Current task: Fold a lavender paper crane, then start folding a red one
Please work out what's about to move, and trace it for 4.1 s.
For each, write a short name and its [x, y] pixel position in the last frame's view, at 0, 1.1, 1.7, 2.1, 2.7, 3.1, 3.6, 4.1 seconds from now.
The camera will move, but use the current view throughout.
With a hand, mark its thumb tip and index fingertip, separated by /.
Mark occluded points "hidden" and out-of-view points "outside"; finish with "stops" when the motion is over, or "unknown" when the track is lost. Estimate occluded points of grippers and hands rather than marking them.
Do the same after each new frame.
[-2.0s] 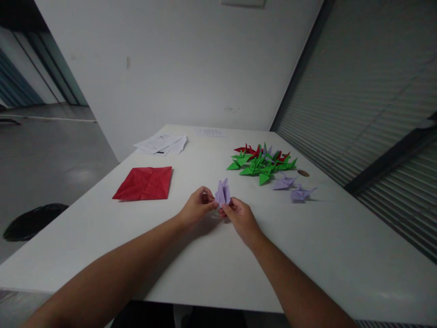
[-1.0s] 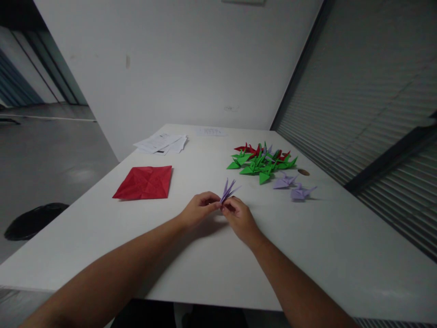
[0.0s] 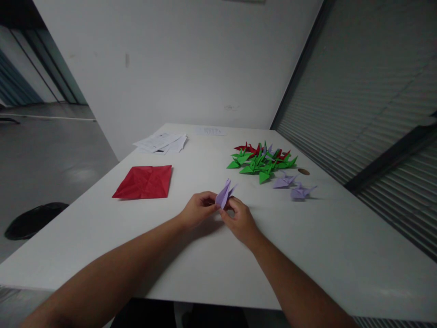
lavender paper crane: [223, 196] [224, 201] [222, 197] [222, 196] [219, 205] [223, 200] stops
left hand: [223, 207]/[223, 203] [220, 206]/[219, 206] [222, 208]/[215, 198] [222, 205]/[217, 205] [221, 203]/[217, 205] [225, 210]/[219, 201] [221, 203]/[214, 198] [219, 203]/[215, 201]
right hand: [221, 209]/[217, 204] [222, 205]/[218, 202] [221, 205]/[227, 201] [222, 204]/[222, 206] [220, 207]/[225, 213] [225, 202]/[230, 200] [223, 204]/[227, 201] [226, 203]/[228, 204]

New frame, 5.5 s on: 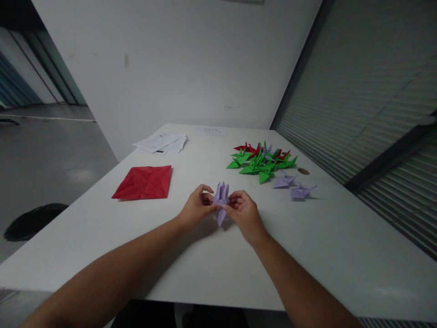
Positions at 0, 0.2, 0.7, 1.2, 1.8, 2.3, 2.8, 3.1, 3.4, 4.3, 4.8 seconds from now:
lavender paper crane: [221, 201] [221, 202] [220, 201] [221, 200] [217, 191] [221, 196] [222, 199] [221, 201] [221, 203] stops
left hand: [222, 207]/[212, 194] [223, 207]/[212, 195] [222, 206]/[210, 197] [221, 203]/[216, 203] [220, 201]/[221, 195] [221, 203]/[214, 196] [219, 203]/[215, 201] stops
right hand: [223, 205]/[230, 198] [221, 206]/[229, 199] [222, 205]/[229, 200] [220, 212]/[224, 203] [221, 211]/[219, 196] [224, 203]/[228, 199] stops

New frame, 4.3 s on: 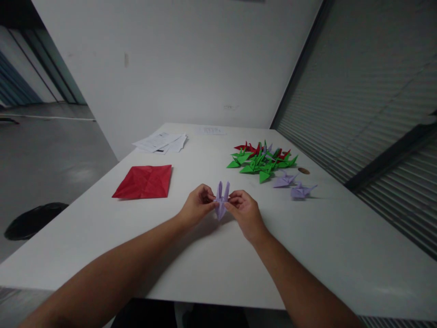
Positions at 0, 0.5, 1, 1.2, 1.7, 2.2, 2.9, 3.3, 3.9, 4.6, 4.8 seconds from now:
lavender paper crane: [222, 201] [222, 205] [219, 212] [218, 214] [218, 217] stops
left hand: [222, 203]/[212, 197] [221, 203]/[214, 199] [214, 201]/[216, 186] [215, 201]/[218, 195] [213, 199]/[213, 199] [214, 198]/[211, 198] [214, 201]/[213, 190] [212, 199]/[211, 191] [211, 200]/[210, 192] [212, 195]/[209, 194] [211, 197]/[212, 192]
right hand: [224, 203]/[230, 198] [223, 204]/[227, 199] [220, 210]/[223, 204] [219, 211]/[222, 205] stops

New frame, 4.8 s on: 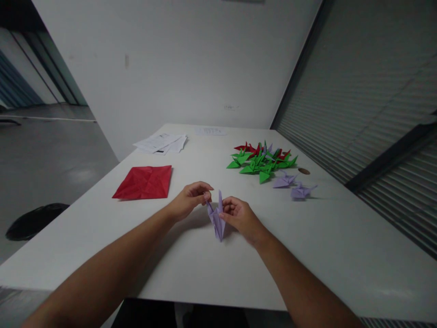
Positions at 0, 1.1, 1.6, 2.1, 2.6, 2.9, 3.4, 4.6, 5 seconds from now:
left hand: [211, 198]/[212, 193] [225, 208]/[218, 193] [225, 210]/[220, 202] [225, 211]/[220, 204] [225, 212]/[220, 206] [224, 211]/[219, 206] [226, 213]/[220, 207] [225, 212]/[217, 204] [224, 207]/[217, 201]
right hand: [217, 215]/[220, 208] [220, 209]/[224, 203] [228, 205]/[229, 187] [227, 210]/[225, 208] [226, 212]/[227, 213] [227, 213]/[228, 212] [228, 212]/[228, 210] [227, 209]/[223, 213] [226, 208]/[218, 208]

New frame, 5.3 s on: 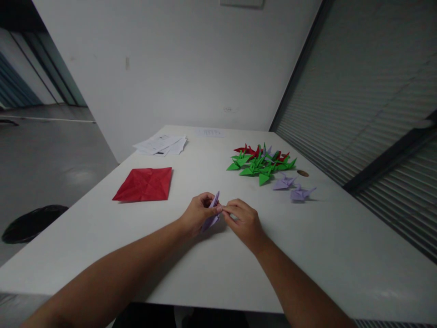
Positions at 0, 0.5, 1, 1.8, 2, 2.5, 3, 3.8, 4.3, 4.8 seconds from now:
lavender paper crane: [212, 214] [211, 212] [212, 214] [219, 209] [219, 209] [221, 207] [217, 207] [217, 202] [220, 208] [222, 209]
left hand: [224, 209]/[217, 205] [223, 204]/[213, 200] [222, 205]/[211, 200] [219, 204]/[219, 202] [219, 205]/[219, 202] [217, 203]/[219, 201] [217, 200]/[219, 199] [215, 200]/[212, 191] [219, 208]/[212, 191] [219, 206]/[215, 204]

